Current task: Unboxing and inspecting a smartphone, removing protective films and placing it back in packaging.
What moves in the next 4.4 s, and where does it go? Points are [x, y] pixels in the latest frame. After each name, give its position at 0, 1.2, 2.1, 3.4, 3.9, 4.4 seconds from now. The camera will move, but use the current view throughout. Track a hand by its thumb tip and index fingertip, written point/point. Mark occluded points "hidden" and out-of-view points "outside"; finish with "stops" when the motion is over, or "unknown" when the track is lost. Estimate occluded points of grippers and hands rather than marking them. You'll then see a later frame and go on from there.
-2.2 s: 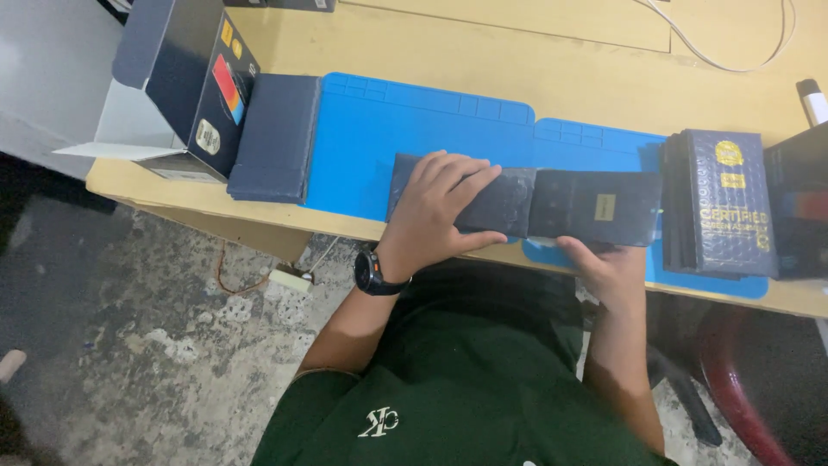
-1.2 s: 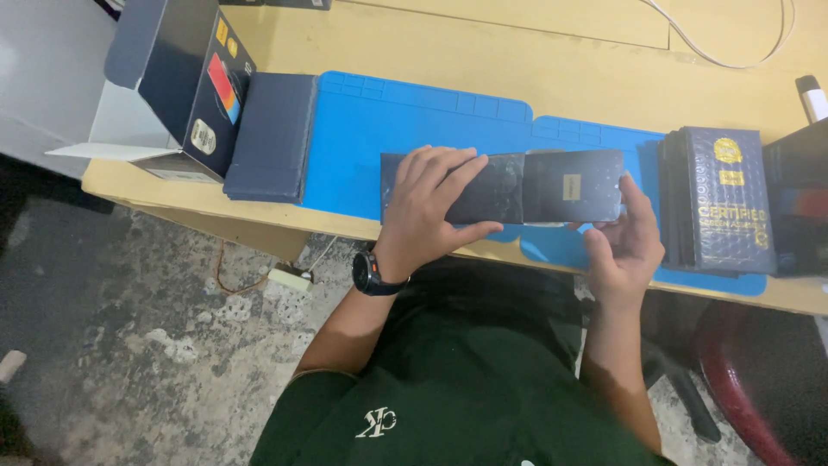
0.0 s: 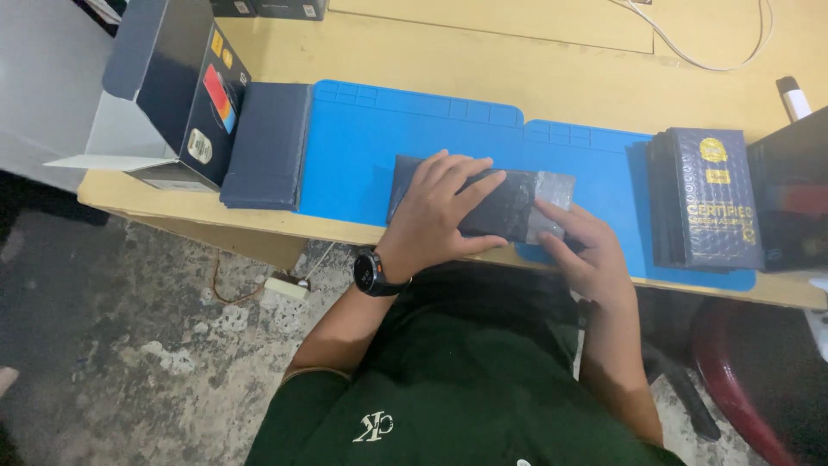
navy bubble sleeve with gold print: [476, 202] [488, 244] [479, 255] [519, 218] [598, 214] [723, 173]
left hand: [507, 241]/[508, 177] [493, 237]/[520, 193] [484, 247]/[510, 220] [478, 225]/[472, 220] [503, 261]/[518, 232] [506, 244]/[516, 226]
right hand: [545, 237]/[541, 205] [546, 243]/[541, 217] [543, 258]/[524, 233] [532, 257]/[502, 230] [615, 278]/[580, 194] [673, 212]/[727, 180]

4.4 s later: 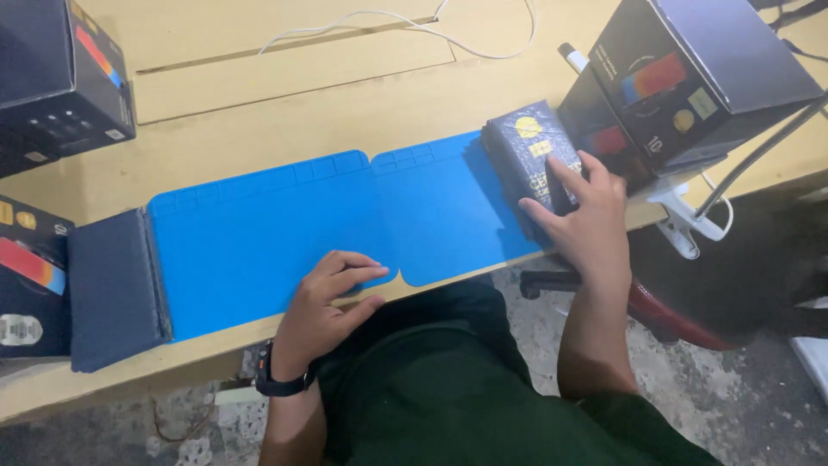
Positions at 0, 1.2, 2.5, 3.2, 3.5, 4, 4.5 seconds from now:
navy bubble sleeve with gold print: [116, 287] [116, 287] [68, 302] [104, 294] [196, 265] [321, 291] [340, 259]
stack of navy bubble sleeves: [119, 293] [119, 293] [106, 291] [153, 276] [162, 273] stops
left hand: [385, 296]/[388, 275] [353, 288]/[362, 278] [165, 295]/[94, 284] [186, 286]/[132, 274] [285, 276]/[240, 234] [345, 325]/[350, 276] [317, 261]/[308, 240]
right hand: [521, 203]/[549, 160] [416, 297]/[406, 277] [372, 277]/[366, 265] [373, 276]/[367, 263] [385, 266]/[374, 209] [403, 239]/[404, 231] [415, 239]/[416, 236]

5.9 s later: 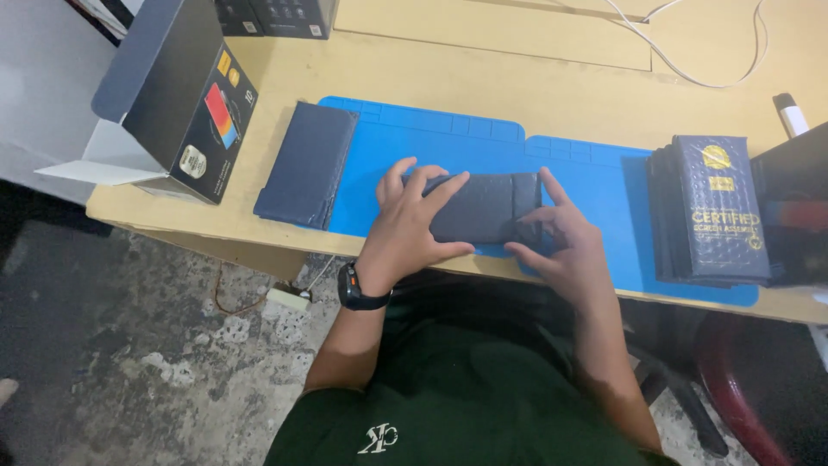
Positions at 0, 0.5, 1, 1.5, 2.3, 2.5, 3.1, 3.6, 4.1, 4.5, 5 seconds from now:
right hand: [509, 244]/[526, 220] [510, 230]/[527, 228] [528, 221]/[537, 223] [564, 205]/[565, 216] [534, 215]/[551, 222] [544, 212]/[558, 222] [578, 206]/[589, 211] [569, 206]/[564, 202] [576, 213]/[554, 209] [545, 216]/[535, 222] [533, 221]/[540, 225]

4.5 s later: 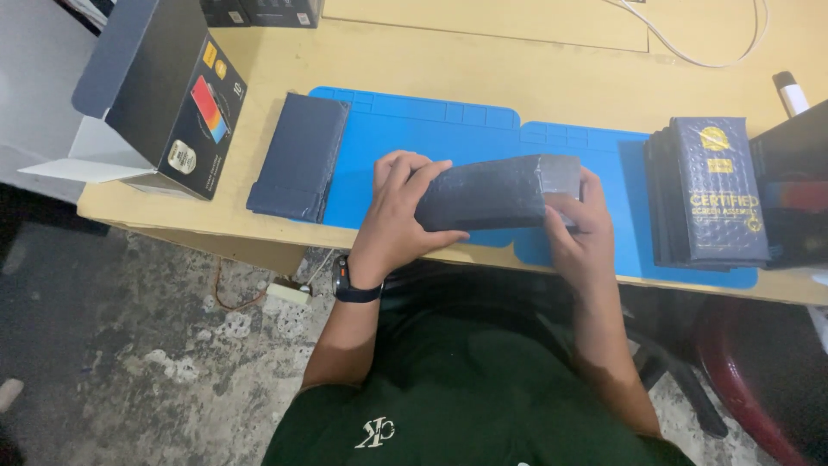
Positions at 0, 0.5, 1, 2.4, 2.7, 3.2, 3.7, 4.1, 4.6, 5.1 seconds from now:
navy bubble sleeve with gold print: [481, 194] [479, 198] [457, 168] [455, 212] [458, 187] [452, 170] [470, 175] stops
black phone screen: hidden [550, 204] [571, 179] [609, 160] [602, 166] [594, 169] [593, 168] [555, 185] [521, 184] [527, 187]
clear protective film with yellow label: hidden hidden [578, 183] [616, 165] [611, 169] [602, 171] [601, 172] [564, 186] [530, 184] [534, 187]
left hand: [461, 232]/[453, 165] [458, 229]/[457, 163] [438, 199]/[423, 137] [437, 268]/[476, 232] [442, 247]/[475, 209] [489, 229]/[472, 174] [505, 233]/[487, 182] [475, 214]/[479, 184] [467, 216]/[471, 204] [471, 218]/[476, 198]
right hand: [542, 203]/[532, 209] [530, 208]/[538, 212] [625, 207]/[632, 212] [666, 195]/[661, 200] [661, 198]/[657, 209] [658, 200]/[652, 207] [660, 200]/[649, 203] [623, 196]/[619, 208] [599, 202]/[599, 194] [603, 201]/[604, 196]

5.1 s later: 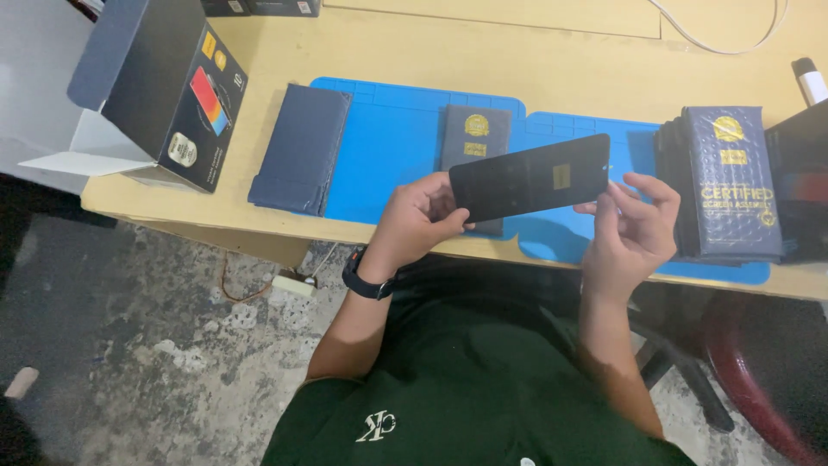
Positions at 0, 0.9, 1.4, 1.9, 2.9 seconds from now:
black phone screen: [530, 179] [510, 166] [505, 169] stops
clear protective film with yellow label: [538, 179] [516, 197] [499, 222] stops
left hand: [473, 211]/[478, 191] [434, 185]/[431, 150] [421, 183]/[418, 157] [428, 186]/[425, 160] [431, 183]/[425, 157]
right hand: [610, 193]/[610, 188] [568, 219]/[566, 219] [567, 221]/[564, 227] [569, 221]/[566, 224] [572, 213]/[565, 221]

